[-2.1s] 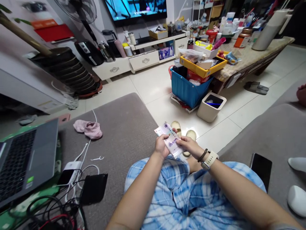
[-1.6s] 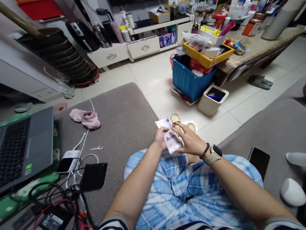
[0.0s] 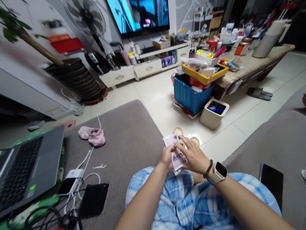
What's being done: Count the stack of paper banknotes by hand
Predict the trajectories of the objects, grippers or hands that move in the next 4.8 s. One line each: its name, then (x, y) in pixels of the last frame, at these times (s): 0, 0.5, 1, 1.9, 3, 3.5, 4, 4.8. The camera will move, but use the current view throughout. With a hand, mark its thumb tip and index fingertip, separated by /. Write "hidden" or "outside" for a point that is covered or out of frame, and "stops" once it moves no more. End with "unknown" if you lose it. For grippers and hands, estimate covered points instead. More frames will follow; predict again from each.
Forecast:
stack of purple banknotes: (175, 153) (173, 151) (173, 151) (173, 151) (192, 140) (187, 143) (187, 145) (185, 142)
left hand: (176, 147)/(179, 142) (174, 145)/(177, 141) (175, 145)/(177, 142) (174, 145)/(176, 140) (185, 140)/(184, 136) (182, 140)/(185, 139) (184, 140)/(188, 142) (183, 140)/(185, 141)
right hand: (181, 165)/(174, 142) (181, 170)/(171, 145) (181, 172)/(171, 145) (179, 168)/(171, 145) (193, 132)/(191, 135) (190, 135)/(186, 135) stops

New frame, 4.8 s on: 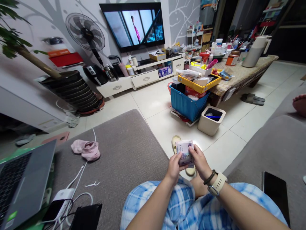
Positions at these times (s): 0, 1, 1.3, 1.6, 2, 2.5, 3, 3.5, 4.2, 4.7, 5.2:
left hand: (182, 151)/(185, 153) (177, 150)/(181, 151) (176, 151)/(180, 151) (177, 151)/(180, 151) (177, 150)/(180, 150) (180, 151)/(181, 150) (179, 150)/(181, 150) (178, 151)/(180, 151) (179, 151)/(181, 150) (181, 151)/(181, 150) (177, 148)/(181, 149)
right hand: (189, 147)/(187, 147) (187, 148)/(189, 152) (187, 149)/(187, 153) (188, 149)/(187, 154) (188, 149)/(187, 156) (186, 149)/(190, 154) (188, 149)/(191, 155) (186, 149)/(186, 154) (187, 149)/(188, 156) (187, 149)/(190, 150) (187, 149)/(189, 153)

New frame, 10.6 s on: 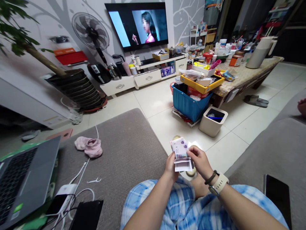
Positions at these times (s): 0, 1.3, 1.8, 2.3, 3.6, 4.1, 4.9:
stack of purple banknotes: (181, 154) (175, 151) (173, 151) (175, 145) (181, 153) (179, 154) (178, 152)
left hand: (179, 150)/(181, 151) (171, 151)/(174, 146) (172, 151)/(173, 148) (174, 143)/(176, 143) (177, 148)/(180, 148) (175, 148)/(179, 148) (174, 147)/(179, 147)

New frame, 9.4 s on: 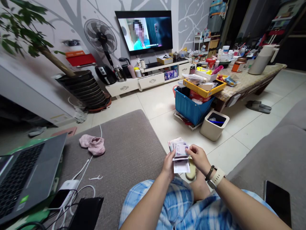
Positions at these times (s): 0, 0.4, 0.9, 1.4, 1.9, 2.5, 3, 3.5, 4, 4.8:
right hand: (185, 149)/(189, 154) (185, 149)/(187, 152) (184, 151)/(186, 154) (184, 151)/(186, 158) (185, 149)/(187, 160) (185, 149)/(189, 152) (185, 149)/(188, 153) stops

